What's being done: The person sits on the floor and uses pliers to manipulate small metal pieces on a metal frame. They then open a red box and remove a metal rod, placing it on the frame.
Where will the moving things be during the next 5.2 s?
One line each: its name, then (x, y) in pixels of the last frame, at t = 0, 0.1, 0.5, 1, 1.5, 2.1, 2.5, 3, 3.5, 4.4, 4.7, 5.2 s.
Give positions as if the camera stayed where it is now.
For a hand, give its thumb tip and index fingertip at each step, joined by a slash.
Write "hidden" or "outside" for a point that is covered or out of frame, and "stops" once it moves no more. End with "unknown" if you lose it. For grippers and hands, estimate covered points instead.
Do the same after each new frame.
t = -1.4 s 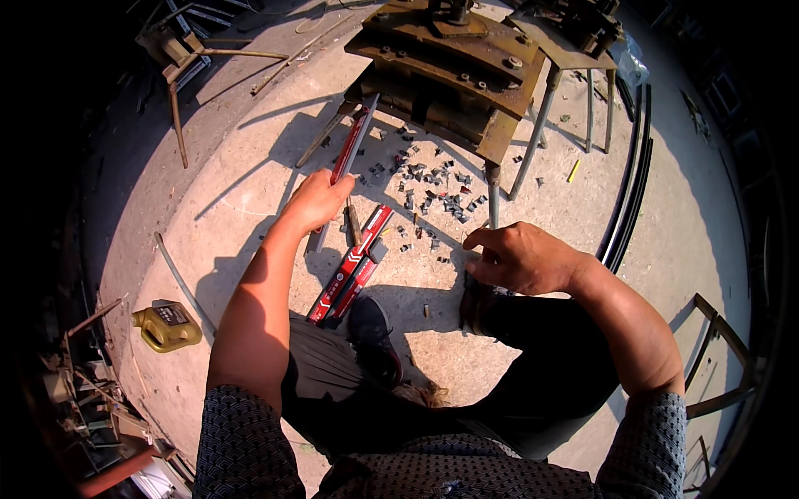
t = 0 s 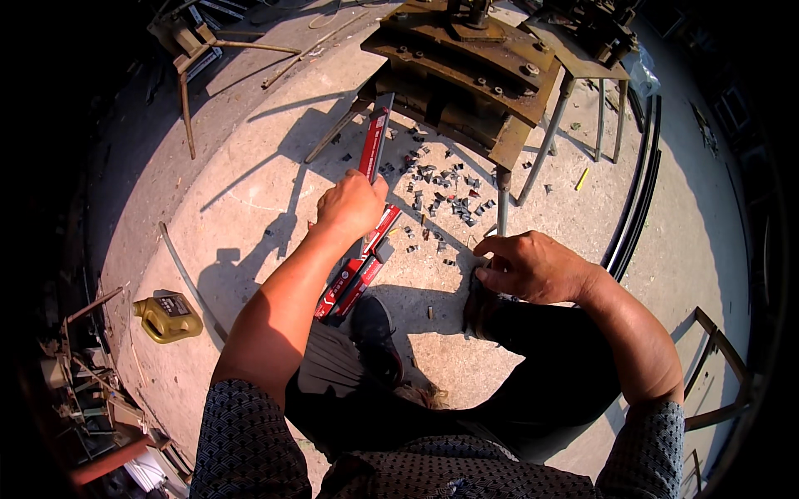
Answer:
grey metal profile with red film: (367, 182) (368, 182) (354, 173) (343, 168) (339, 164) (342, 166) (354, 169) (351, 171) (357, 180) (348, 178) stops
left hand: (380, 179)/(356, 189) (380, 180)/(356, 190) (367, 176)/(343, 183) (352, 171)/(334, 178) (348, 170)/(328, 179) (350, 171)/(328, 177) (361, 170)/(338, 179) (361, 178)/(335, 186) (373, 187)/(339, 192) (360, 189)/(334, 187) (362, 187)/(334, 188) (360, 190)/(339, 198)
right hand: (485, 275)/(483, 255) (485, 275)/(483, 255) (486, 276)/(486, 257) (490, 278)/(491, 262) (492, 282)/(497, 268) (495, 280)/(495, 262) (429, 226)/(442, 235) (357, 120)/(355, 143) (360, 130)/(357, 142) stops

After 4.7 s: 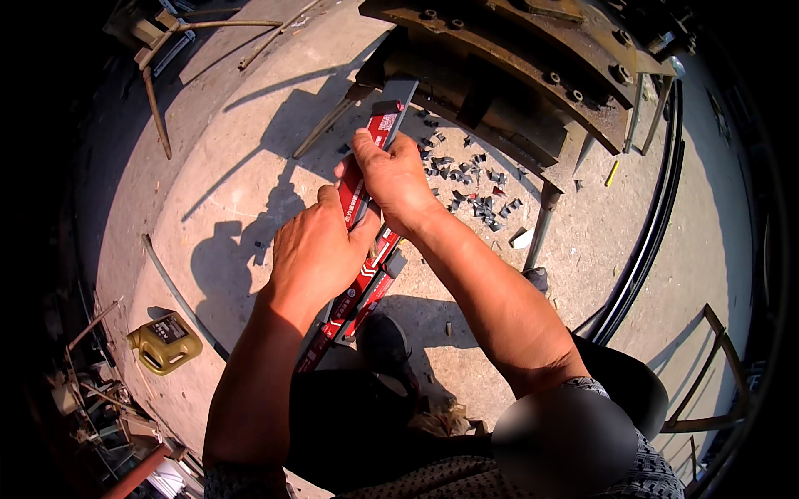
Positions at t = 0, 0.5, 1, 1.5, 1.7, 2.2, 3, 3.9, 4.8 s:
grey metal profile with red film: (352, 200) (349, 201) (333, 191) (342, 192) (346, 198) (345, 198) (334, 191) (324, 190) (351, 169)
left hand: (370, 215)/(332, 213) (369, 226)/(340, 232) (353, 221)/(333, 230) (362, 224)/(342, 232) (371, 222)/(356, 235) (360, 231)/(332, 223) (345, 222)/(321, 207) (332, 205)/(313, 201) (355, 184)/(332, 179)
right hand: (356, 127)/(350, 147) (357, 128)/(350, 150) (346, 129)/(345, 152) (351, 132)/(348, 150) (355, 132)/(349, 155) (355, 126)/(346, 148) (353, 123)/(345, 141) (348, 116)/(341, 132) (375, 148)/(372, 162)

